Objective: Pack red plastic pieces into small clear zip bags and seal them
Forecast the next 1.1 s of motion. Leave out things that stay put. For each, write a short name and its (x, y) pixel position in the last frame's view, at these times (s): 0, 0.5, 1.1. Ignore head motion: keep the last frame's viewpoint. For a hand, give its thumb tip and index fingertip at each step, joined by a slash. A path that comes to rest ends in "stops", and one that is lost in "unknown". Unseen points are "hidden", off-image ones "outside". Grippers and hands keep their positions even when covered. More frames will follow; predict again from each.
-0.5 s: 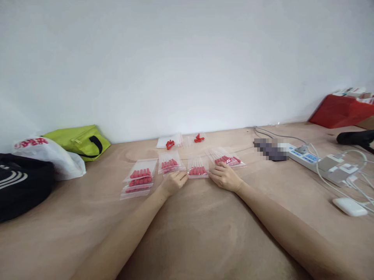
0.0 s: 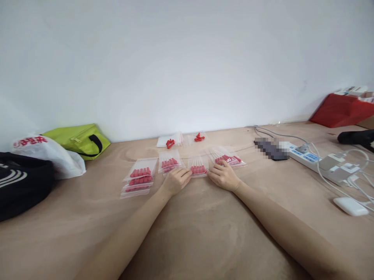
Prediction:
left hand: (192, 176)/(193, 175) (204, 176)/(202, 177) (194, 173)/(191, 175)

